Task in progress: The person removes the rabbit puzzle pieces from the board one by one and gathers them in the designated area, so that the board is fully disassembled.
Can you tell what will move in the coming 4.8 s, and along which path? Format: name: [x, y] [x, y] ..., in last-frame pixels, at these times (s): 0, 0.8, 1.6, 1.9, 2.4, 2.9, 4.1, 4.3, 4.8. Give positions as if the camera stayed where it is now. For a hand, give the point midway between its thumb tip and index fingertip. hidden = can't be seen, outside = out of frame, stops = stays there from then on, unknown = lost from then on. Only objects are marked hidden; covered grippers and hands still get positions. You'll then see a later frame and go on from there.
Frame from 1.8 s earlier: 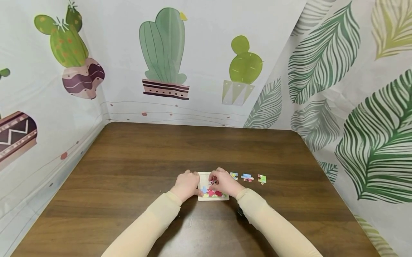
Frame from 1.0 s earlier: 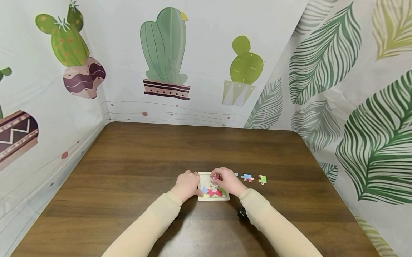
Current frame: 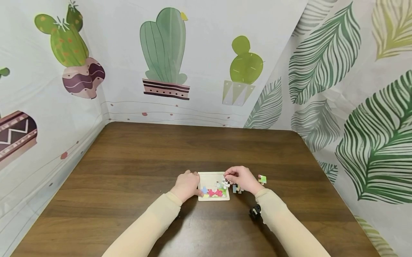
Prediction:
white and pink rabbit center puzzle piece: [226, 183] [243, 187] [251, 191] stops
right hand: [226, 178] [243, 181] [250, 186] [251, 186] [242, 182] [225, 183] [220, 187] [220, 187] [221, 183]

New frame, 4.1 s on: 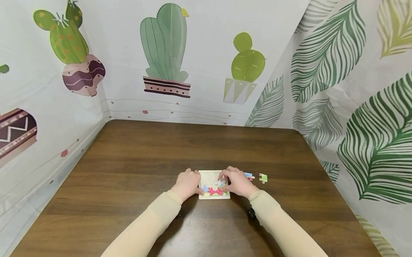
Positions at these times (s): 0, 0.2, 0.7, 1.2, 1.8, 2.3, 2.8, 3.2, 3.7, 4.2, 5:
white and pale green edge puzzle piece: [221, 183] [222, 183] [221, 183] [222, 182] [226, 180] [239, 182] [254, 184] [262, 189] [265, 190] stops
right hand: [220, 186] [221, 186] [222, 181] [223, 181] [229, 177] [242, 179] [256, 181] [264, 186] [267, 188] [267, 188] [257, 183]

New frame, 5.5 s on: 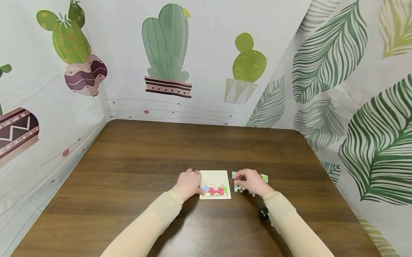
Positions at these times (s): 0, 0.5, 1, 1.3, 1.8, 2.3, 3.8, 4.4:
blue and yellow corner puzzle piece: [206, 191] [206, 191] [206, 191] [206, 190] [206, 190] [206, 190] [240, 195] [245, 196]
right hand: [236, 183] [218, 188] [210, 189] [209, 190] [207, 190] [208, 189] [241, 192] [244, 192]

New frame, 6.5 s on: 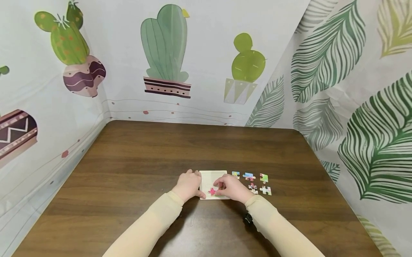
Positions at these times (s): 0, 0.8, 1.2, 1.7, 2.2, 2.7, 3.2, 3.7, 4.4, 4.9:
red and white edge puzzle piece: [213, 192] [213, 192] [213, 192] [214, 192] [213, 192] [215, 190] [229, 190] [244, 192] [255, 195] [254, 194]
right hand: [215, 191] [216, 195] [214, 194] [214, 192] [216, 192] [218, 188] [233, 189] [247, 191] [257, 195] [257, 194]

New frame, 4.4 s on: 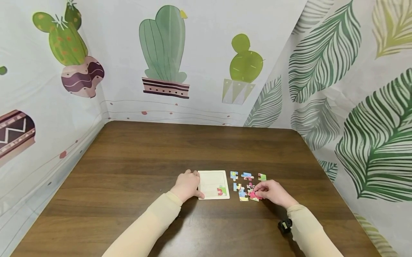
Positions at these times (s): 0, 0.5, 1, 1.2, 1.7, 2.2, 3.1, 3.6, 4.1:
green and red corner puzzle piece: [221, 191] [221, 191] [221, 191] [221, 191] [221, 191] [222, 189] [222, 191] [232, 192] [251, 192]
right hand: [256, 194] [255, 193] [254, 191] [247, 188] [223, 190] [220, 192] [223, 187] [234, 188] [252, 188]

